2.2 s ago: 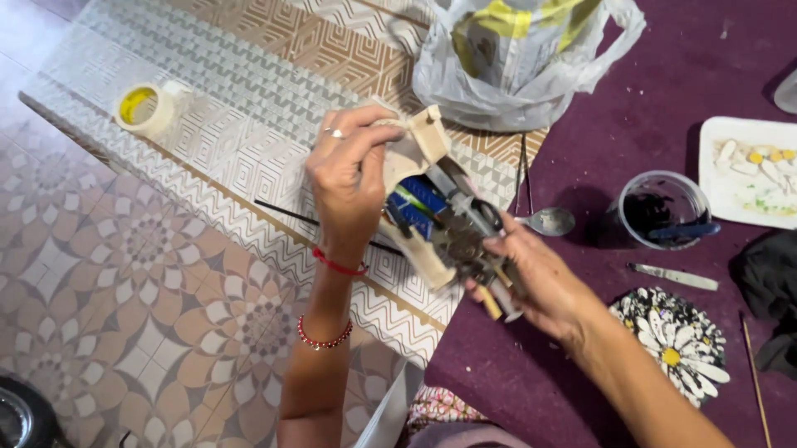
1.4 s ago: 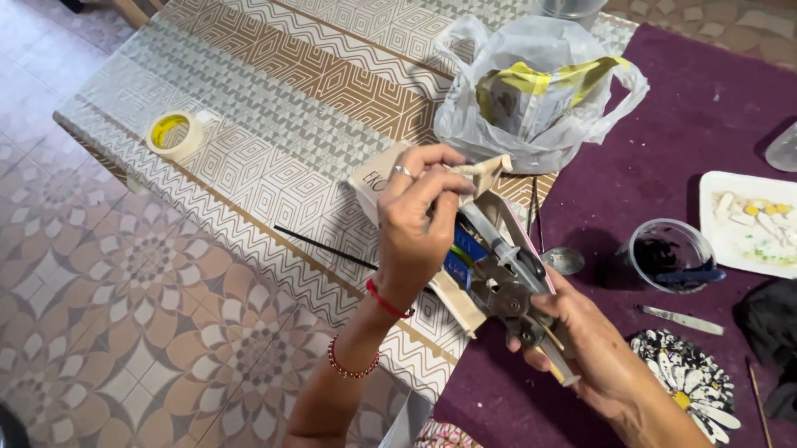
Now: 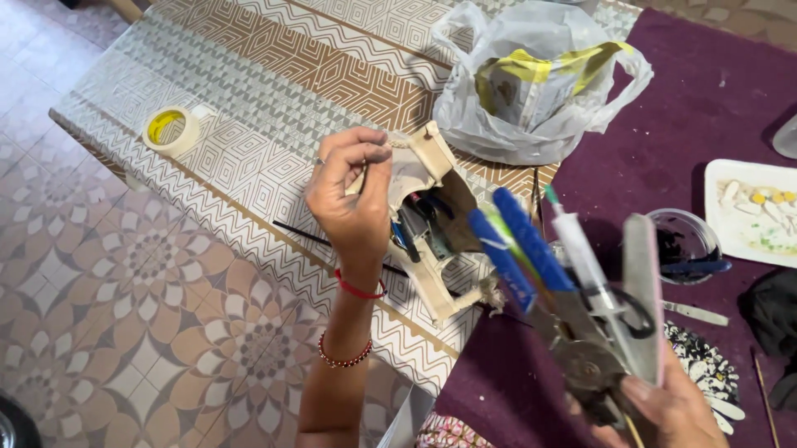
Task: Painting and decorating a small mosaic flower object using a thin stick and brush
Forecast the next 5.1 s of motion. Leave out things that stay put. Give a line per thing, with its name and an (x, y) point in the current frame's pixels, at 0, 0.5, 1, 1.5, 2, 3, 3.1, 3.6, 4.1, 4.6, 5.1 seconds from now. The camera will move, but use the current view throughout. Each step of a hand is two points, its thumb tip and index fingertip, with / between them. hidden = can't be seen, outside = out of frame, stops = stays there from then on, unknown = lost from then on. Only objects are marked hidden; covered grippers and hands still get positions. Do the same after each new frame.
beige canvas tool bag: (430, 224) (397, 194) (358, 186) (348, 182) (350, 200) (348, 195) (352, 192) (364, 195) (351, 178) (357, 196) (361, 196)
bunch of tools (pliers, scissors, file, syringe): (583, 305) (588, 297) (567, 281) (534, 295) (475, 226) (444, 210) (471, 205) stops
green toothbrush: (513, 249) (516, 244) (507, 234) (465, 256) (415, 207) (404, 189) (398, 205) (398, 205) (398, 205) (418, 232) (438, 261)
left hand: (385, 150)/(385, 154) (311, 101)/(297, 82) (417, 211)/(427, 204) (300, 127)/(296, 117) (290, 143)/(287, 135) (284, 145)/(282, 139) (289, 142)/(289, 136) (312, 138)/(311, 131) (297, 110)/(283, 95) (298, 130)/(286, 118) (302, 138)/(290, 129)
right hand: (582, 365)/(568, 302) (614, 375)/(618, 308) (597, 348)/(588, 301) (567, 352)/(553, 303) (497, 275)/(487, 249) (451, 256)/(444, 209) (446, 262)/(465, 202) (496, 235)/(506, 224) (438, 258)/(448, 251) (429, 250)/(437, 244) (447, 243)/(450, 236)

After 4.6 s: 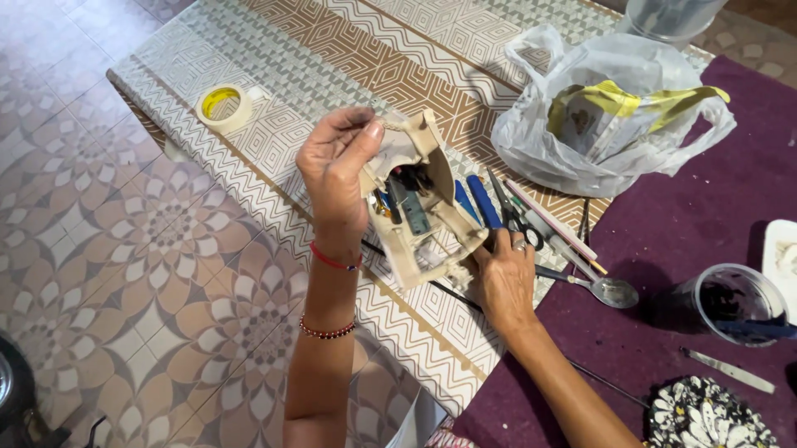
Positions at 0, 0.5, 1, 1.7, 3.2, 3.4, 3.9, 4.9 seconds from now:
beige canvas tool bag: (413, 197) (417, 196) (438, 187) (479, 229) stops
green toothbrush: (501, 245) (519, 277) (536, 310) outside outside outside outside outside
left hand: (378, 122)/(367, 108) (382, 130)/(370, 120) (456, 161)/(454, 152) outside (635, 390)/(644, 398) (634, 390)/(645, 399) (631, 387)/(641, 398) (641, 391)/(645, 398)
right hand: (466, 261)/(475, 256) (486, 256)/(489, 250) (556, 306)/(559, 304) outside outside outside outside outside

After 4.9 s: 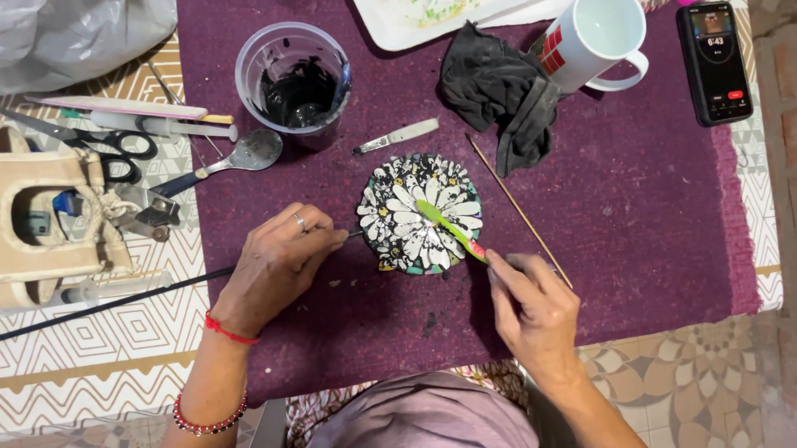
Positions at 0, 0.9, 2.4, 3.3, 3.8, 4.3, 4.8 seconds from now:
green toothbrush: (456, 234) (487, 218) (465, 265) (463, 263) (468, 263) (463, 272) (455, 268)
right hand: (507, 269)/(502, 250) (527, 266)/(523, 246) (507, 309)/(503, 291) (510, 310)/(506, 288) (510, 309)/(505, 284) (505, 315)/(498, 293) (496, 309)/(490, 290)

